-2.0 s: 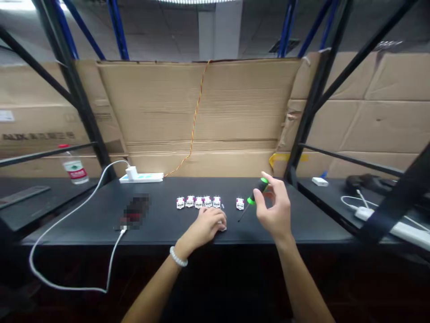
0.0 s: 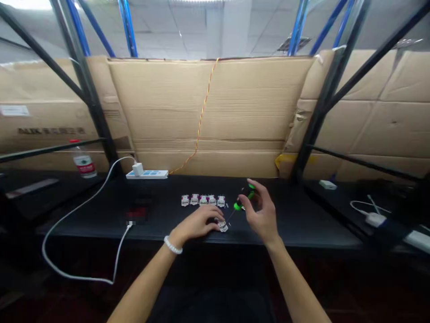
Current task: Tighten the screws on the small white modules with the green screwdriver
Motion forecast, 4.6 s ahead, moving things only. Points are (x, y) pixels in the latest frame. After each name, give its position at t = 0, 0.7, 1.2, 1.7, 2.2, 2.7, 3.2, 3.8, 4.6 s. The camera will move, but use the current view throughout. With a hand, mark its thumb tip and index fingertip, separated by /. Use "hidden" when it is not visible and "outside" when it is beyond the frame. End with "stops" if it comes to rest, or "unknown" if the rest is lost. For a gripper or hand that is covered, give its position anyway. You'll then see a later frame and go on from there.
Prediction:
right hand: (240, 195)/(245, 181) (239, 197)/(244, 182) (238, 197)/(244, 184) (237, 197)/(244, 185) (238, 199)/(241, 183) (234, 197)/(238, 184) (235, 197)/(240, 182) (236, 192)/(236, 181) (235, 191)/(235, 178)

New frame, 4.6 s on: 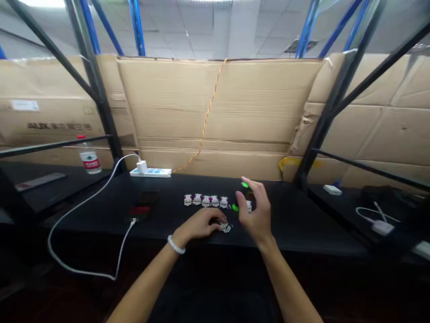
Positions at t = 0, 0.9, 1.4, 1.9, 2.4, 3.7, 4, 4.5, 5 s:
right hand: (239, 193)/(240, 179) (245, 196)/(244, 177) (242, 195)/(240, 179) (238, 195)/(242, 181) (238, 195)/(242, 181) (239, 195)/(243, 181) (246, 196)/(249, 185) (241, 195)/(243, 179) (238, 195)/(241, 177)

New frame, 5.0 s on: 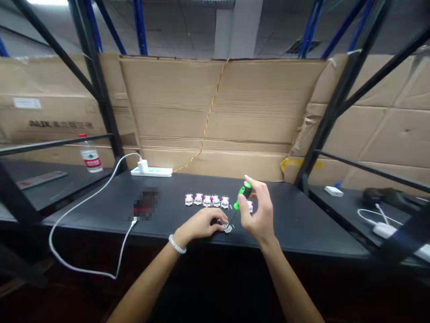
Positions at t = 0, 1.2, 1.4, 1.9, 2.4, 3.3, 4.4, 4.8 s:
green and black screwdriver: (239, 203) (250, 202) (255, 202) (250, 205) (252, 205) (262, 203) (268, 201) (267, 201)
left hand: (225, 230)/(228, 228) (224, 229)/(227, 227) (221, 228)/(227, 225) (223, 237)/(231, 226) (225, 237)/(229, 228) (226, 234)/(233, 231) (225, 236)/(235, 229) (229, 235)/(240, 236)
right hand: (240, 195)/(243, 177) (249, 194)/(259, 179) (254, 193)/(266, 180) (249, 196)/(260, 187) (250, 197)/(262, 188) (261, 194)/(274, 186) (267, 192)/(280, 185) (266, 192)/(280, 184)

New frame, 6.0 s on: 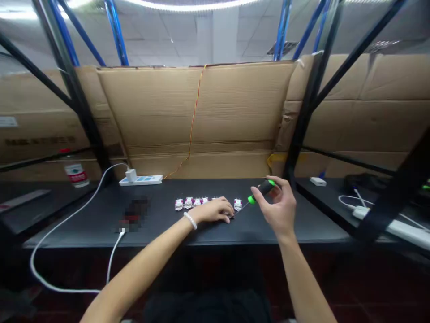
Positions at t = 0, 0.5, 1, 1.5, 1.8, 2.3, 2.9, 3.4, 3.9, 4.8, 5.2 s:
green and black screwdriver: (255, 196) (254, 197) (255, 197) (268, 194) (250, 200) (239, 203) (237, 206) stops
small white module: (238, 205) (238, 205) (238, 205) (239, 214) (221, 230) stops
left hand: (231, 224)/(234, 221) (230, 217)/(233, 213) (229, 209)/(233, 205) (238, 220)/(244, 213) (223, 238)/(226, 226) stops
right hand: (252, 188)/(264, 179) (252, 188)/(264, 179) (254, 188)/(265, 179) (268, 186)/(284, 175) (249, 193)/(257, 177) (237, 197)/(244, 182) (234, 200)/(241, 184) stops

